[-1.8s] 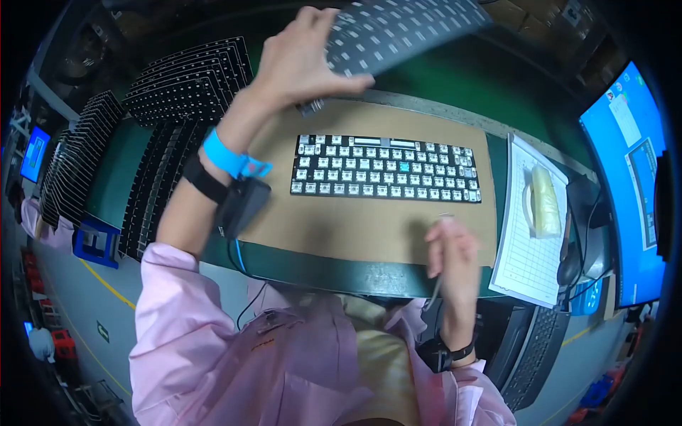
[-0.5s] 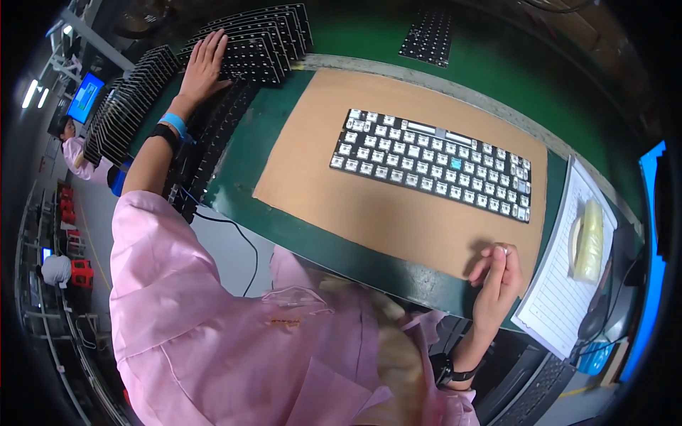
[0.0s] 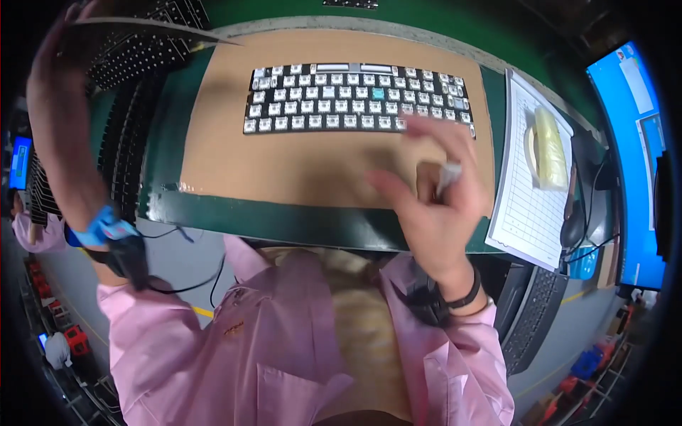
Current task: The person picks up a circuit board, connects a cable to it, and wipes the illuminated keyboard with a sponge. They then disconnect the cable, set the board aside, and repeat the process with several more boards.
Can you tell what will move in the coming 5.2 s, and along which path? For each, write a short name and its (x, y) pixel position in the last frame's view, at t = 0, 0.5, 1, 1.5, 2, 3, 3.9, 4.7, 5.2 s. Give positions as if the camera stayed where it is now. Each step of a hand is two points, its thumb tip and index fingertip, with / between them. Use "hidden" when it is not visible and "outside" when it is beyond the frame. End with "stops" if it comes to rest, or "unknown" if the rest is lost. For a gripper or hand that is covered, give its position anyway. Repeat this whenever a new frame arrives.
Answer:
black circuit board: (144, 27) (358, 52) (372, 94) (355, 130) (350, 129) (344, 153) (349, 152) (336, 93) (347, 134)
keyboard switch plate: (359, 99) (359, 99) (359, 99) hidden hidden hidden hidden (334, 69) (347, 130)
white USB cable: (448, 179) (493, 205) (486, 215) (485, 237) (485, 238) (344, 228) (319, 227) (330, 219) (330, 219)
right hand: (393, 149)/(408, 121) (508, 69)/(502, 69) (458, 96)/(476, 90) (459, 127)/(475, 112) (462, 128)/(479, 113) (347, 236)/(341, 249) (322, 239)/(324, 246) (502, 115)/(515, 72) (496, 131)/(491, 87)

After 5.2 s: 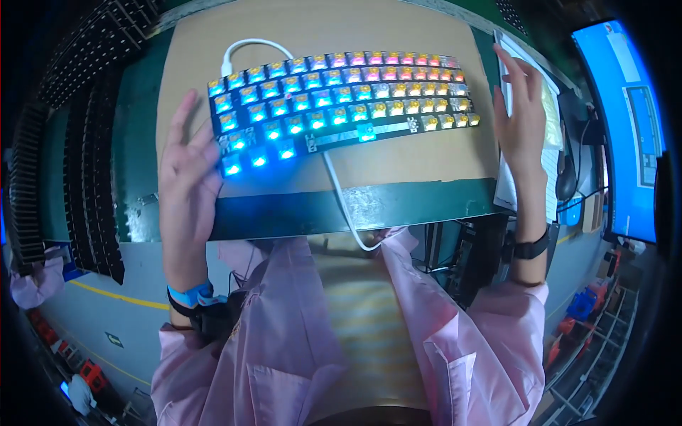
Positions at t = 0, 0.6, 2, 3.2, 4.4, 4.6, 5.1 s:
black circuit board: (346, 104) (346, 104) (346, 104) (346, 104) (349, 72) (347, 75) outside
keyboard switch plate: (346, 99) (346, 99) (346, 99) (346, 99) (350, 75) (363, 86) (363, 86)
yellow wrapped sponge: (550, 115) (550, 115) (379, 44) (550, 114) stops
left hand: (219, 147)/(197, 93) (207, 141)/(202, 98) (176, 135)/(200, 103) (213, 124)/(204, 84) (218, 62)/(211, 82) (252, 59)/(233, 21) (347, 26)/outside
right hand: (499, 94)/(497, 52) (564, 110)/(562, 101) (378, 67)/(388, 42) (542, 110)/(559, 96) (451, 40)/(472, 4) (451, 50)/(469, 14) (408, 125)/(394, 113)

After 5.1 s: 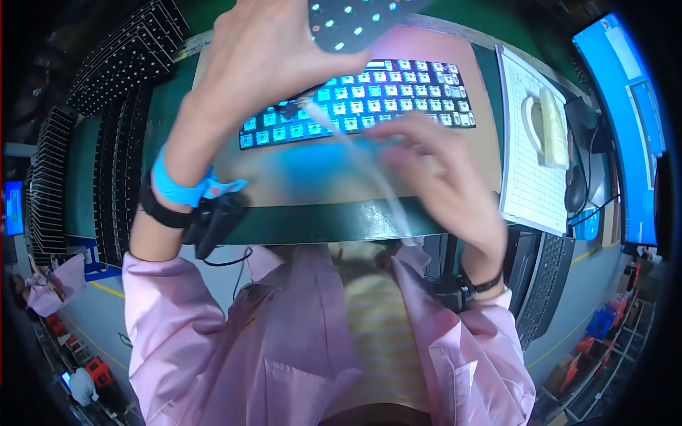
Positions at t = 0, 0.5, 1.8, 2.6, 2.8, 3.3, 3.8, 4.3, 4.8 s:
black circuit board: (352, 21) (403, 6) outside outside outside hidden hidden hidden hidden
black circuit board: hidden hidden (119, 79) outside (368, 67) (361, 95) (366, 118) (366, 118) (369, 146)
white USB cable: (368, 170) (321, 130) (473, 239) (473, 238) (474, 234) (481, 223) (477, 225) (475, 227) (474, 233)
left hand: (343, 57)/outside (391, 43)/outside (93, 108)/(82, 70) (150, 47)/outside (307, 96)/(338, 14) (311, 134)/(346, 57) (317, 152)/(350, 75) (313, 151)/(352, 77) (323, 178)/(364, 92)
right hand: (396, 145)/(386, 135) (330, 131)/(329, 155) (501, 145)/(482, 152) (499, 142)/(478, 145) (503, 140)/(482, 143) (465, 117)/(471, 111) (465, 135)/(475, 121) (466, 134)/(477, 122) (480, 165)/(494, 150)

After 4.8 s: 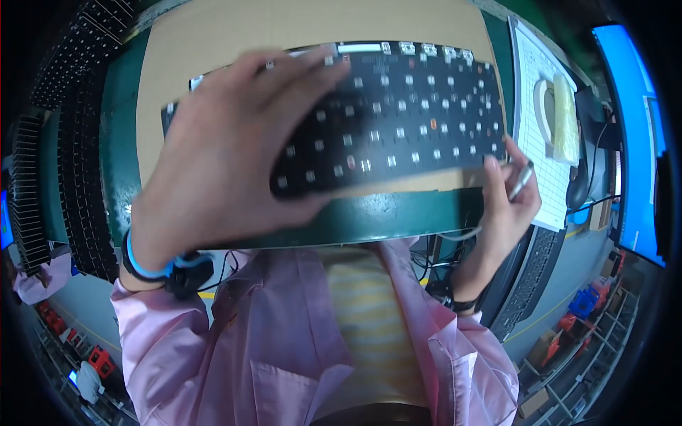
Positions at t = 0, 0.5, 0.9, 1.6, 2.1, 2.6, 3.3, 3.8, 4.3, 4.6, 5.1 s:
black circuit board: (352, 126) (341, 103) (343, 94) (348, 94) (338, 122) (339, 124) (362, 72) (297, 20) (317, 98) stops
keyboard switch plate: (357, 51) (357, 51) (357, 51) (345, 101) (335, 133) (337, 131) (363, 75) outside (321, 92) stops
white USB cable: (471, 233) (472, 226) (472, 226) (478, 174) (354, 209) (345, 206) (330, 207) stops
left hand: (292, 176)/(345, 65) (282, 146)/(305, 42) (278, 143)/(301, 42) (307, 173)/(305, 57) (307, 210)/(316, 107) (306, 209)/(305, 117) (184, 118)/(166, 68) (103, 97)/(81, 65) (166, 158)/(156, 108) (182, 176)/(156, 106) (161, 159)/(159, 118)
right hand: (484, 156)/(501, 139) (477, 137)/(491, 120) (483, 130)/(499, 118) (475, 173)/(442, 158) (370, 212)/(362, 217) (353, 209)/(349, 217) (493, 96)/(507, 80) (552, 77)/(590, 41) (488, 89)/(476, 43) (395, 185)/(366, 117) (562, 130)/(583, 112)

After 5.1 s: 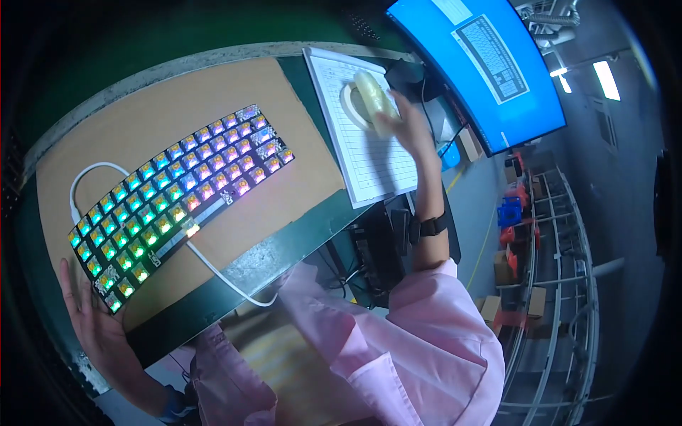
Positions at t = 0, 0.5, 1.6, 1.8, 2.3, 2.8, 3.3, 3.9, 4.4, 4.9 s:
black circuit board: (179, 200) (179, 200) (179, 200) (179, 200) (179, 200) (179, 200) (160, 208) (179, 164) (179, 158) (172, 107)
keyboard switch plate: (177, 197) (177, 197) (177, 197) (177, 197) (177, 197) (177, 197) (163, 200) (180, 166) stops
white USB cable: (224, 279) (224, 279) (224, 279) (224, 279) (224, 279) (224, 279) (224, 279) (224, 279) (224, 279) (161, 195)
yellow wrapped sponge: (374, 103) (114, 305) (271, 106) (62, 269) (263, 141) (367, 94) (365, 100) stops
left hand: (89, 295)/(70, 262) (99, 298)/(70, 260) (100, 298)/(62, 257) (96, 299)/(61, 264) (95, 300)/(56, 262) (103, 301)/(62, 256) (90, 302)/(74, 279) (85, 205)/(81, 232) (136, 223)/(133, 119) (213, 115)/(145, 39)
right hand: (377, 111)/(389, 86) (165, 301)/(114, 254) (271, 154)/(276, 105) (97, 284)/(68, 236) (295, 157)/(294, 115) (367, 107)/(377, 81) (271, 181)/(270, 117) (255, 89)/(268, 48) (288, 145)/(306, 103) (167, 218)/(180, 241)

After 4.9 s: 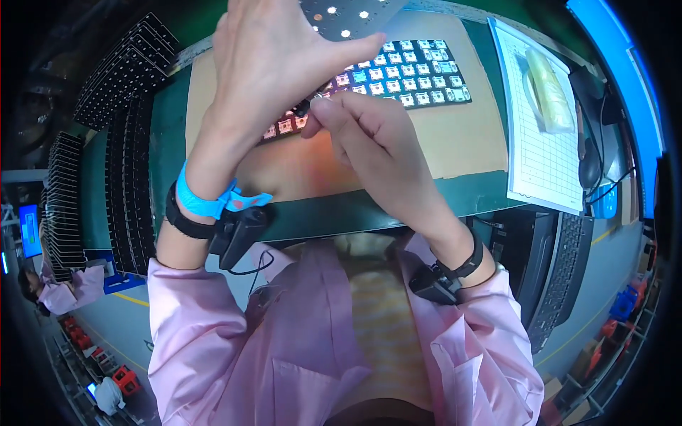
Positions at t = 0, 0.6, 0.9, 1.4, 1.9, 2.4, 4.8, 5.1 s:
black circuit board: (341, 19) outside outside outside outside outside hidden hidden
black circuit board: hidden hidden hidden hidden (122, 88) (96, 79) (348, 109) (347, 108)
white USB cable: (318, 100) (408, 218) (485, 222) (522, 129) (519, 124) (480, 234) (508, 193) (505, 192)
left hand: (384, 34)/outside outside outside outside (114, 114)/(99, 74) (97, 99)/(66, 81) (283, 162)/(277, 77) (283, 161)/(279, 78)
right hand: (313, 114)/(320, 143) (394, 93)/(378, 127) (529, 120)/(504, 126) (524, 126)/(502, 133) (521, 122)/(500, 129) (517, 116)/(496, 126) (461, 77)/(469, 59) (452, 75)/(463, 61)

